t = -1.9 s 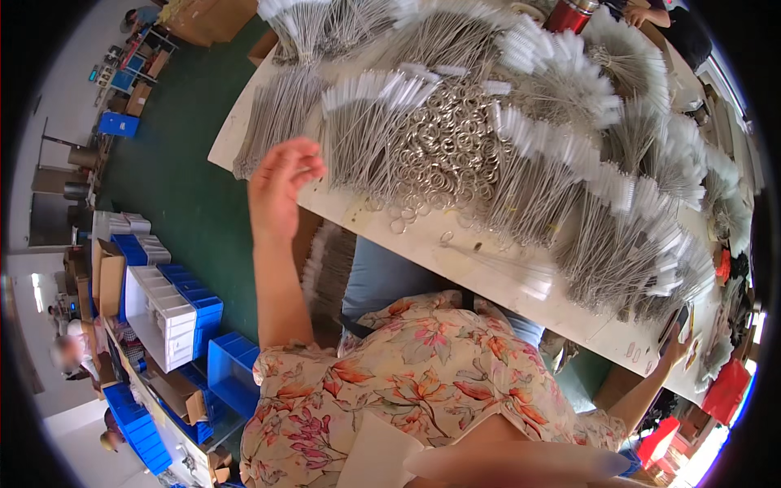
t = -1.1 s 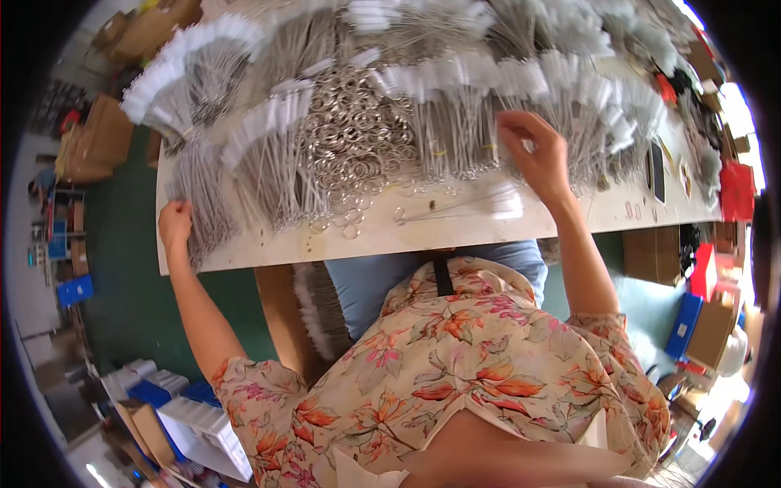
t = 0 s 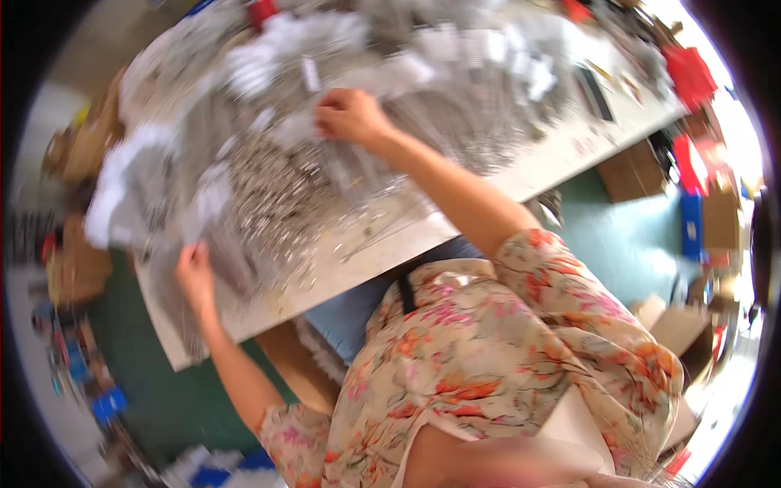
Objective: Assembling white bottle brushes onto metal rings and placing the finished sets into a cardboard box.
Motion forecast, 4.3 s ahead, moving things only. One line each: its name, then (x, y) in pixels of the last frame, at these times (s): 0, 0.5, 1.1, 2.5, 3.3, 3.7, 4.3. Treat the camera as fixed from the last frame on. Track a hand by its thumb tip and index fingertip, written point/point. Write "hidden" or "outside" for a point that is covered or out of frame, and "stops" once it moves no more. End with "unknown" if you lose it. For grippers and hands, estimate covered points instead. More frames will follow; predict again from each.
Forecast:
bunch of white wire bottle brushes: (195, 250) (195, 246) (189, 270) (211, 298) (219, 308) (242, 299) (344, 145)
left hand: (201, 245)/(199, 246) (200, 248)/(199, 254) (190, 280)/(187, 261) (214, 314)/(210, 293) (217, 315)/(230, 301) (226, 295)/(241, 283) (363, 175)/(353, 165)
right hand: (318, 113)/(318, 116) (550, 106)/(550, 104) (523, 104)/(524, 107) (512, 11)/(518, 14) (546, 48)/(549, 47) (579, 4)/(582, 8) (360, 180)/(326, 154)

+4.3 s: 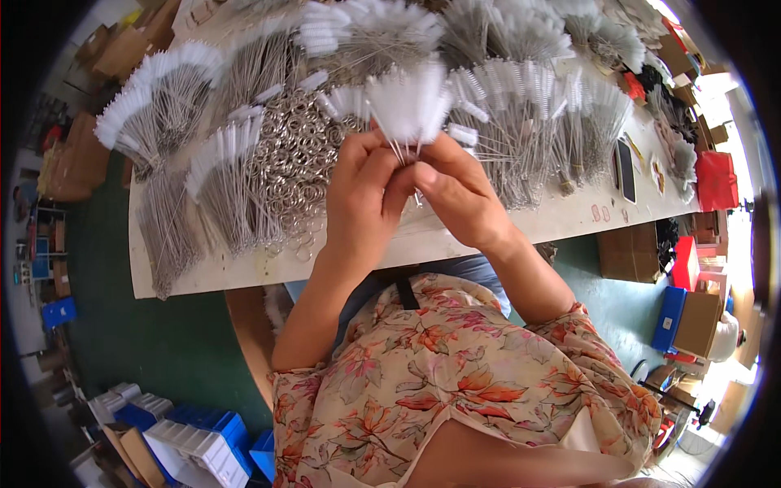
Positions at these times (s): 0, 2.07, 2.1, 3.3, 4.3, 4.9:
white bottle brushes on a metal ring: hidden (337, 264) (337, 265) (357, 247) (346, 238) (362, 245)
bunch of white wire bottle brushes: (408, 132) (397, 256) (397, 257) (380, 224) (380, 214) (403, 208)
left hand: (410, 167)/(405, 154) (320, 257)/(324, 247) (317, 259)/(323, 248) (328, 241)/(327, 205) (332, 233)/(325, 199) (333, 236)/(332, 203)
right hand: (418, 170)/(388, 133) (362, 267)/(355, 261) (361, 270)/(355, 264) (355, 229)/(351, 229) (350, 224)/(350, 223) (359, 231)/(353, 217)

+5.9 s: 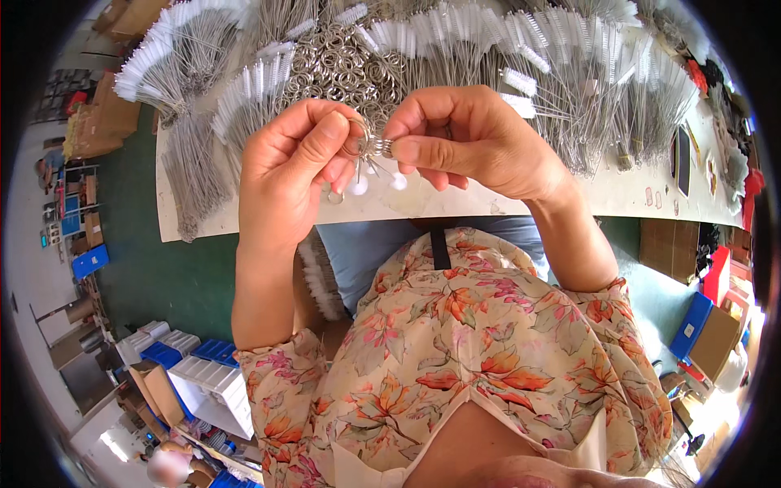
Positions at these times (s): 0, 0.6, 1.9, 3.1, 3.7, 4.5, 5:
white bottle brushes on a metal ring: (372, 165) (368, 138) (307, 95) (361, 315) hidden hidden hidden
bunch of white wire bottle brushes: (421, 149) (431, 92) (313, 98) (361, 315) hidden hidden hidden
bunch of large white bottle brushes: hidden hidden hidden hidden hidden (155, 24) (243, 18)
left hand: (335, 118)/(356, 118) (331, 88)/(333, 84) (221, 12)/outside (372, 317)/(366, 315) (144, 121)/(144, 115) (174, 20)/(175, 26) (250, 25)/(251, 29)
right hand: (402, 151)/(392, 156) (395, 104)/(379, 100) (303, 20)/outside (361, 217)/(363, 217) (395, 157)/(393, 150) outside (410, 3)/(411, 2)

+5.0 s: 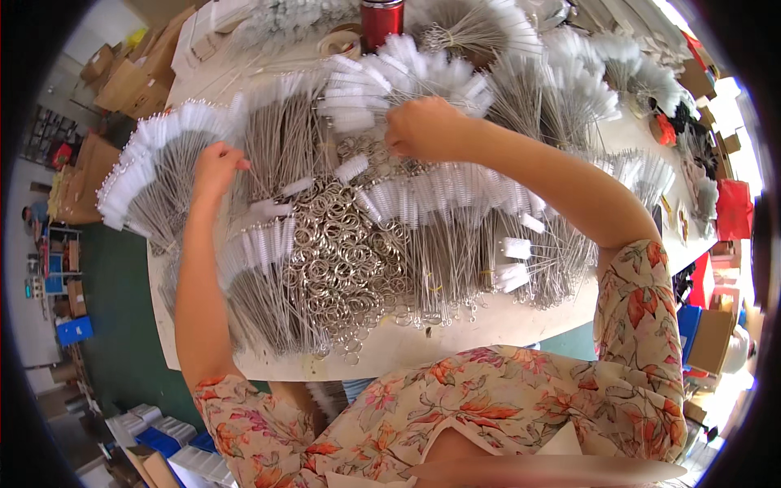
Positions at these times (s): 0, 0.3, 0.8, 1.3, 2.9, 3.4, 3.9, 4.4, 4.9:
bunch of large white bottle brushes: (229, 144) (169, 128) (187, 259) (207, 288) (299, 261) (396, 365) (445, 370) (491, 365) (476, 359)
metal ring: hidden hidden hidden hidden hidden hidden hidden (426, 361) (417, 342)
left hand: (238, 154)/(239, 157) (184, 129)/(190, 125) (182, 264)/(197, 256) (192, 301)/(207, 295) (315, 268)/(321, 239) (398, 324)/(392, 331) (421, 427)/(406, 340) (436, 374)/(431, 366) (411, 345)/(404, 340)
right hand: (404, 146)/(404, 143) (401, 85)/(394, 88) (456, 95)/(457, 89) (480, 12)/(479, 14) (447, 75)/(421, 93) (409, 284)/(385, 291) (396, 386)/(391, 382) (467, 375)/(466, 374) (442, 356)/(438, 349)

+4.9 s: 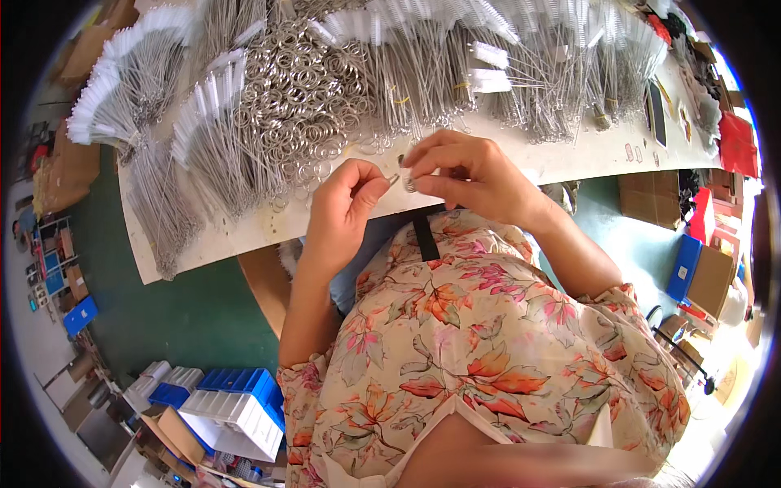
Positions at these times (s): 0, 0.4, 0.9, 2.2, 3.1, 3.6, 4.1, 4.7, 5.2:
bunch of large white bottle brushes: (470, 189) (397, 203) (438, 158) (334, 222) (308, 217) (434, 176) (446, 165) (504, 158) (504, 158)
metal ring: (392, 181) (364, 181) (357, 202) (337, 193) (331, 185) (396, 186) (401, 189) (380, 191) (380, 191)
left hand: (384, 183)/(375, 179) (342, 179)/(349, 166) (347, 209)/(346, 177) (321, 205)/(319, 165) (318, 198)/(309, 158) (192, 188)/(189, 181) (140, 188)/(140, 189) (205, 146)/(203, 156) (186, 172)/(187, 168)
right hand: (424, 185)/(417, 180) (383, 213)/(373, 207) (396, 230)/(375, 222) (355, 201)/(355, 209) (348, 192)/(352, 195) (420, 189)/(402, 182) (415, 186)/(403, 178) (375, 55)/(388, 51) (527, 43)/(539, 42)

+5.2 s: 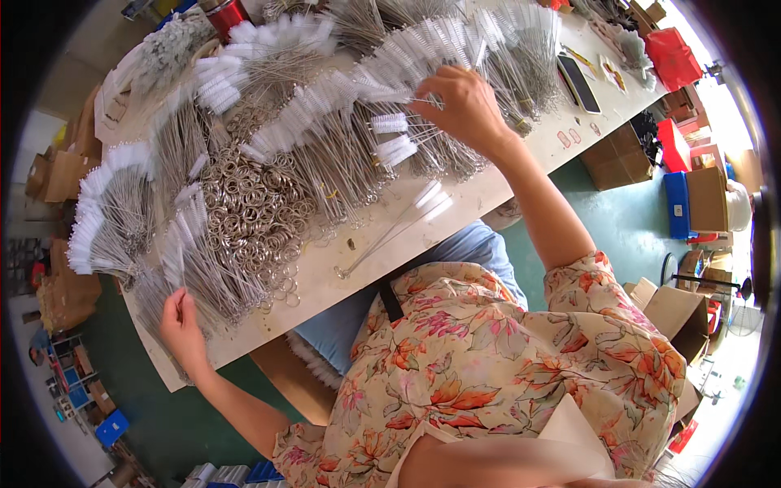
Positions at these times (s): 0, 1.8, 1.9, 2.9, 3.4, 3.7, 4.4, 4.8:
bunch of large white bottle brushes: (400, 227) (400, 227) (400, 227) (386, 234) (316, 286) (317, 296) (312, 305) (318, 299)
metal ring: (342, 272) hidden hidden (341, 269) (313, 284) (316, 289) (299, 275) (301, 284)
bunch of white wire bottle brushes: (178, 283) (322, 299) (336, 291) (525, 174) (378, 260) (376, 285) (327, 272) (334, 268)
left hand: (185, 295)/(184, 291) (311, 250)/(296, 239) (330, 248)/(315, 235) (347, 275)/(334, 270) (299, 285)/(298, 271) (302, 296)/(302, 277) (291, 287)/(269, 263) (288, 279)/(283, 266)
right hand: (414, 96)/(424, 89) (312, 187)/(292, 196) (313, 190)/(290, 207) (483, 199)/(474, 198) (343, 283)/(339, 279) (342, 285)/(343, 289) (302, 274)/(299, 272) (312, 278)/(311, 276)

